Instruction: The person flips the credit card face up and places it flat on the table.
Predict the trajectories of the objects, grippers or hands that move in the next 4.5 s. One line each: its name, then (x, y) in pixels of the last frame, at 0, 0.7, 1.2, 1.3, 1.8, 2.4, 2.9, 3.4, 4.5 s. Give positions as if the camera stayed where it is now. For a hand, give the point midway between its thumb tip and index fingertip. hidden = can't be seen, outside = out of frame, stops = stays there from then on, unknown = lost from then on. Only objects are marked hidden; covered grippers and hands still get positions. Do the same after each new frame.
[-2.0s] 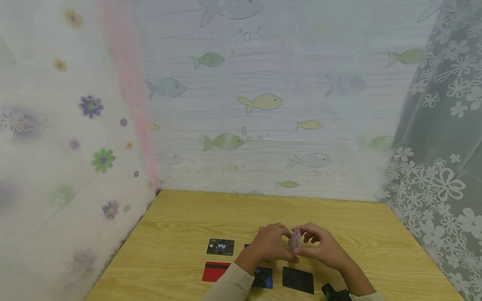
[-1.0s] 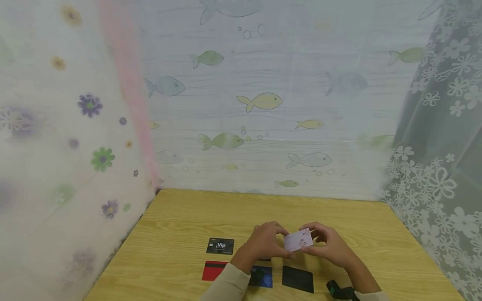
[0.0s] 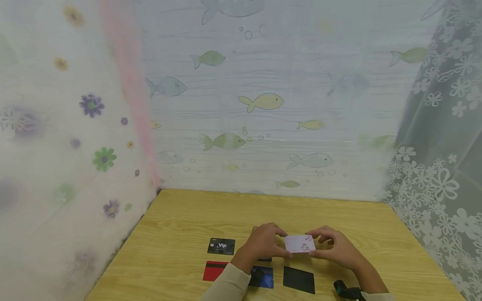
pale pink floral card: (300, 243) (298, 251) (297, 254) stops
left hand: (289, 247) (287, 253) (286, 255) (286, 255) (287, 256) (287, 256) (287, 256) (280, 244) (217, 254)
right hand: (306, 242) (304, 249) (303, 252) (303, 252) (303, 253) (302, 254) (302, 254) (299, 250) (254, 259)

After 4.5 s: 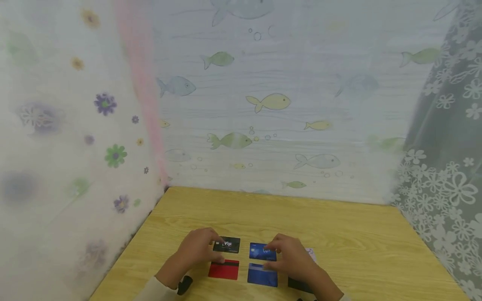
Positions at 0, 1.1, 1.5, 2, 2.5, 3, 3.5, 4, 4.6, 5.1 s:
red card with red-and-white front: (224, 269) (223, 268) (223, 268) (224, 269) (223, 269) (223, 268) (224, 267) (226, 261) (228, 257) (227, 254)
left hand: (223, 253) (213, 264) (213, 267) (211, 267) (211, 267) (211, 268) (212, 266) (215, 258) (221, 254) (223, 255)
right hand: (260, 259) (229, 272) (229, 272) (231, 270) (231, 271) (231, 270) (230, 269) (223, 265) (220, 259) (220, 253)

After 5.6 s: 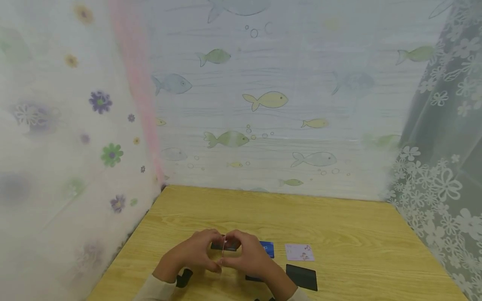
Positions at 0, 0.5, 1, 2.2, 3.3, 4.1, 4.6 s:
red card with red-and-white front: (224, 251) (223, 252) (223, 256) (222, 263) (221, 265) (225, 271) (225, 271)
left hand: (223, 258) (216, 259) (213, 259) (210, 263) (211, 264) (221, 261) (235, 260)
right hand: (218, 249) (220, 250) (225, 255) (226, 266) (226, 266) (232, 261) (249, 258)

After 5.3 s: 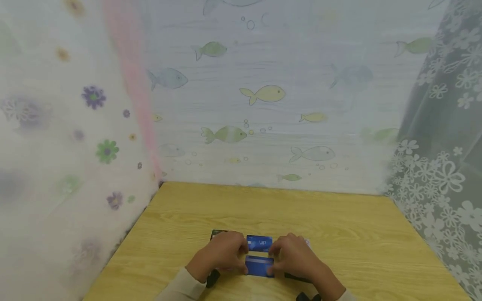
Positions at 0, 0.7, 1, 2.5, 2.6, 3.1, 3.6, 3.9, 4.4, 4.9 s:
blue UP card: (259, 266) (259, 269) (259, 268) (260, 257) (260, 256) (260, 253) (259, 251) stops
left hand: (246, 264) (246, 267) (246, 267) (249, 255) (249, 254) (253, 252) (253, 253) stops
right hand: (265, 266) (266, 270) (267, 271) (255, 260) (254, 258) (252, 254) (252, 251) stops

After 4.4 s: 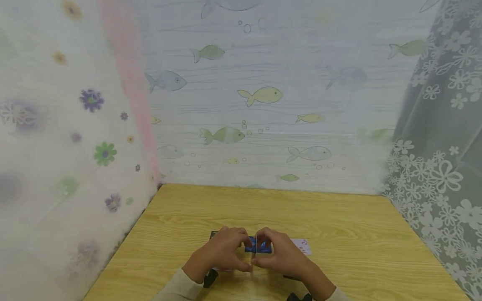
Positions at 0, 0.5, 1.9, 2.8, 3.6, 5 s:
blue UP card: (255, 250) (254, 249) (258, 254) (258, 264) (258, 265) (262, 270)
left hand: (251, 258) (251, 256) (246, 256) (245, 265) (244, 267) (262, 266)
right hand: (251, 249) (251, 249) (266, 254) (265, 267) (265, 268) (285, 264)

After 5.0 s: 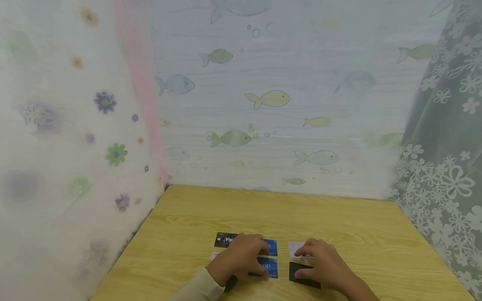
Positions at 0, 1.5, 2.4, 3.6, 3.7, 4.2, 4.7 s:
black VIP card: (302, 274) (304, 276) (304, 275) (300, 263) (300, 262) stops
left hand: (267, 269) (291, 274) (291, 275) (295, 263) (296, 262) (295, 261) (297, 267)
right hand: (291, 266) (314, 278) (314, 277) (294, 263) (294, 263) (295, 260) (296, 257)

